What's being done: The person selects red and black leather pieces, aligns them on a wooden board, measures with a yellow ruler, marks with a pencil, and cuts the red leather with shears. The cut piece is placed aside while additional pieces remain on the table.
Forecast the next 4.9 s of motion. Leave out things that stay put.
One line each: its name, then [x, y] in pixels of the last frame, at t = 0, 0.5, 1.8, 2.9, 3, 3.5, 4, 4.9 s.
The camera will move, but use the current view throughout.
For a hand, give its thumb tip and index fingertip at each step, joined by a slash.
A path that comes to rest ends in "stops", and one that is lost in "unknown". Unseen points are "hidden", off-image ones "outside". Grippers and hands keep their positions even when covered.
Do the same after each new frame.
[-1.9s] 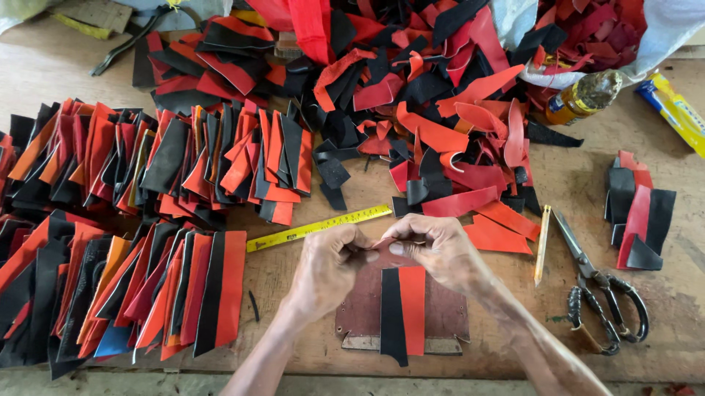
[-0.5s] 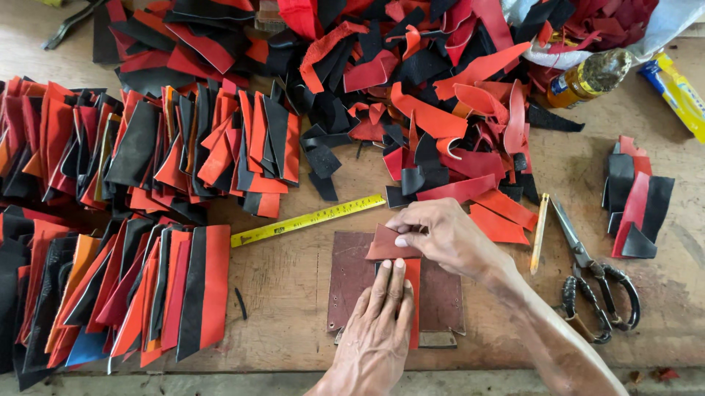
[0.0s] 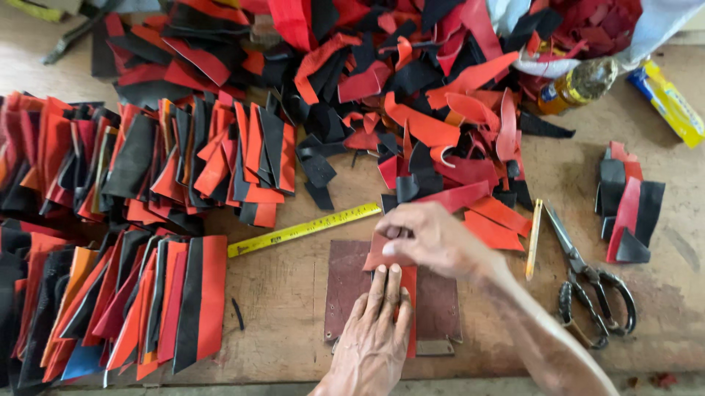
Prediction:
small dusty-pink leather piece: [382, 253] [419, 220] [411, 212] stops
notched red-orange leather piece: hidden hidden [431, 176] [396, 217] [399, 257] stops
long black leather strip: [421, 178] [414, 183] [367, 155] stops
left hand: [396, 329]/[400, 289] [406, 335]/[403, 291] [409, 345]/[408, 300] [401, 344]/[407, 298] stops
right hand: [389, 249]/[381, 229] [418, 209]/[412, 177] [411, 150]/[413, 148] [406, 220]/[398, 201] [407, 256]/[394, 238] [403, 251]/[400, 236] [409, 250]/[401, 235] [426, 249]/[408, 232]

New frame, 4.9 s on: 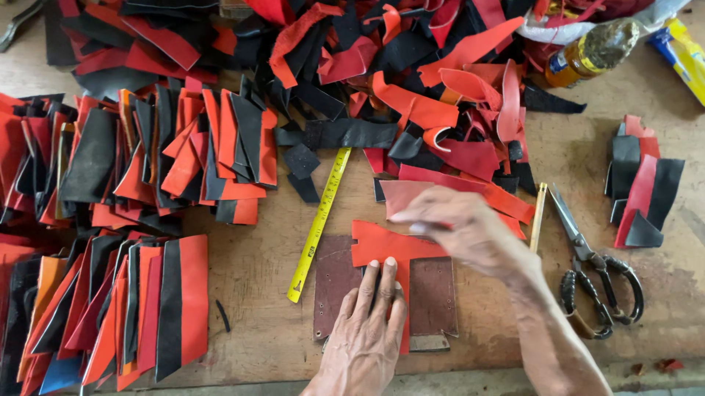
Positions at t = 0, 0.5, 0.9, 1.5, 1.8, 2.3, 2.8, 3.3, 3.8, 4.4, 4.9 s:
left hand: [390, 326]/[392, 288] [392, 326]/[393, 283] [390, 326]/[391, 285] [389, 325]/[390, 287] [389, 325]/[390, 286] [390, 323]/[390, 286] [390, 326]/[390, 286] [394, 327]/[391, 285] [394, 327]/[392, 287] [374, 323]/[395, 282] [370, 322]/[394, 276]
right hand: [413, 235]/[394, 218] [393, 243]/[380, 222] [393, 241]/[381, 220] [433, 218]/[407, 197] [417, 241]/[391, 232] [415, 245]/[390, 224] [411, 254]/[383, 234] [399, 253]/[371, 232] stops

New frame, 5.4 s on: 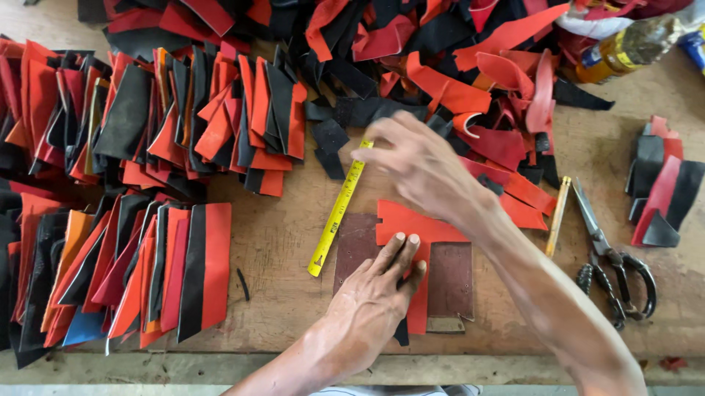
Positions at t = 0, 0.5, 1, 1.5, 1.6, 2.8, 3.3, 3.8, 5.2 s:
yellow ruler strip: [340, 208] [449, 91] [416, 287] [410, 278] [411, 286] [406, 281] stops
left hand: [391, 304]/[417, 261] [389, 298]/[420, 255] [397, 310]/[414, 247] [387, 307]/[421, 257] [395, 312]/[420, 253] [382, 295]/[417, 245] [383, 295]/[417, 244] [379, 297]/[415, 245] [403, 313]/[413, 246]
right hand: [386, 166]/[365, 158] [467, 193]/[470, 176] [421, 337]/[425, 325] [399, 367]/[420, 330] [402, 381]/[429, 334] [406, 368]/[421, 339] stops

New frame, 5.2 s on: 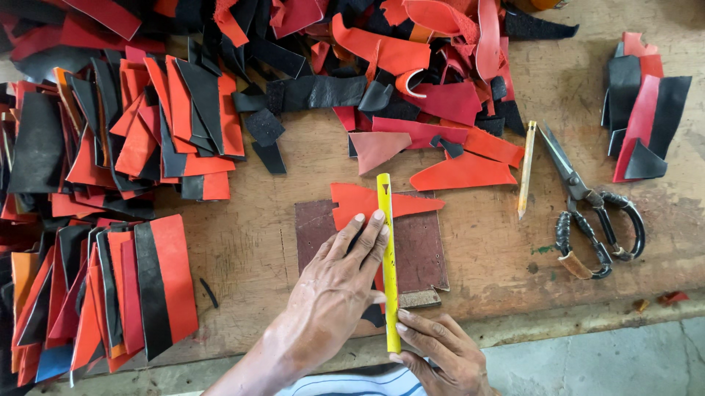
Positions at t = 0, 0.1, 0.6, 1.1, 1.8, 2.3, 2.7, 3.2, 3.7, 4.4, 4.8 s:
yellow ruler strip: [389, 263] [389, 263] [393, 266] [393, 269] [393, 265] [392, 267] [450, 267] [386, 250] [386, 251] [337, 255] [349, 255]
yellow pencil: [527, 169] [527, 169] [533, 170] [478, 199] [445, 183] [484, 153] stops
left hand: [381, 299]/[383, 228] [387, 298]/[382, 228] [389, 300]/[386, 230] [390, 302]/[387, 234] [386, 296]/[386, 233] [361, 289]/[386, 228] [389, 294]/[383, 228] [384, 298]/[380, 240] [377, 253]/[371, 243] [336, 247]/[325, 251] [347, 240]/[325, 237]
right hand: [395, 354]/[404, 323] [394, 355]/[402, 323] [512, 190]/[546, 171] [446, 215]/[451, 202] [412, 194]/[422, 184] [408, 288]/[436, 255] [441, 318]/[455, 275] [397, 241]/[387, 204] [401, 255]/[380, 217] [388, 249]/[370, 220] [387, 249]/[367, 219]

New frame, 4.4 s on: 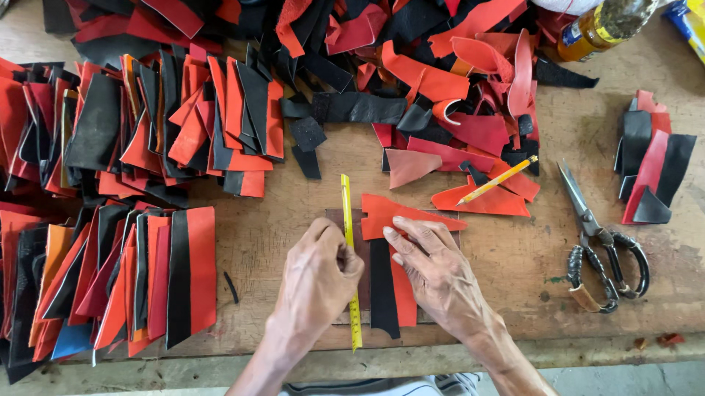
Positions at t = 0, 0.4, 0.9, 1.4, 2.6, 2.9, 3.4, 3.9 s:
yellow ruler strip: [351, 262] [366, 262] [363, 259] stops
left hand: [351, 255]/[341, 257] [365, 248]/[344, 243] [366, 253]/[352, 240] [355, 299]/[370, 220] [355, 308]/[359, 214] [355, 309]/[358, 214] [356, 310]/[359, 213] [355, 303]/[358, 213]
right hand: [400, 260]/[387, 231] [399, 260]/[385, 230] [401, 260]/[385, 232] [399, 259]/[385, 228] [395, 257]/[382, 229] [395, 257]/[381, 229] [395, 256]/[383, 228] [457, 214]/[449, 187]

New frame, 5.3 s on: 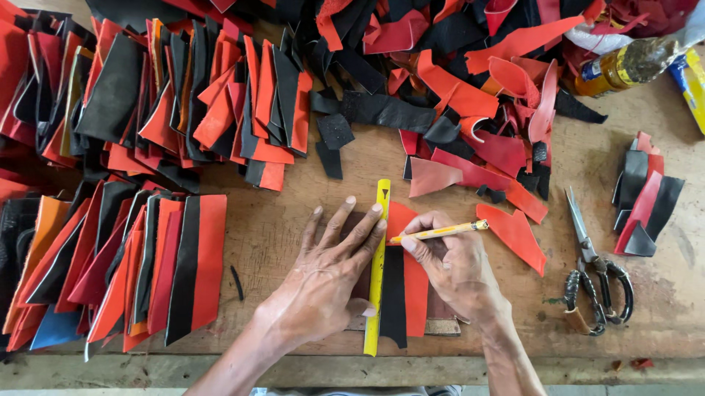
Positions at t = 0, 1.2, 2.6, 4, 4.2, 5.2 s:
notched red-orange leather piece: [401, 219] [401, 219] [432, 215] [421, 214] [417, 214] [434, 181]
yellow ruler strip: [377, 267] [383, 267] [350, 273] stops
yellow pencil: [437, 232] [442, 348] stops
black-handled shears: [589, 255] [589, 255] [468, 269] [461, 256] [459, 252] [470, 258]
left hand: [365, 316]/[384, 221] [384, 288]/[390, 217] [441, 218]/[430, 218] [432, 219]/[430, 211] [429, 214]/[429, 204] [430, 179]/[427, 157]
right hand: [405, 241]/[408, 239] [564, 242]/[576, 228] [448, 302]/[461, 263] [452, 286]/[458, 286] [447, 277]/[458, 281] [447, 288]/[457, 258]

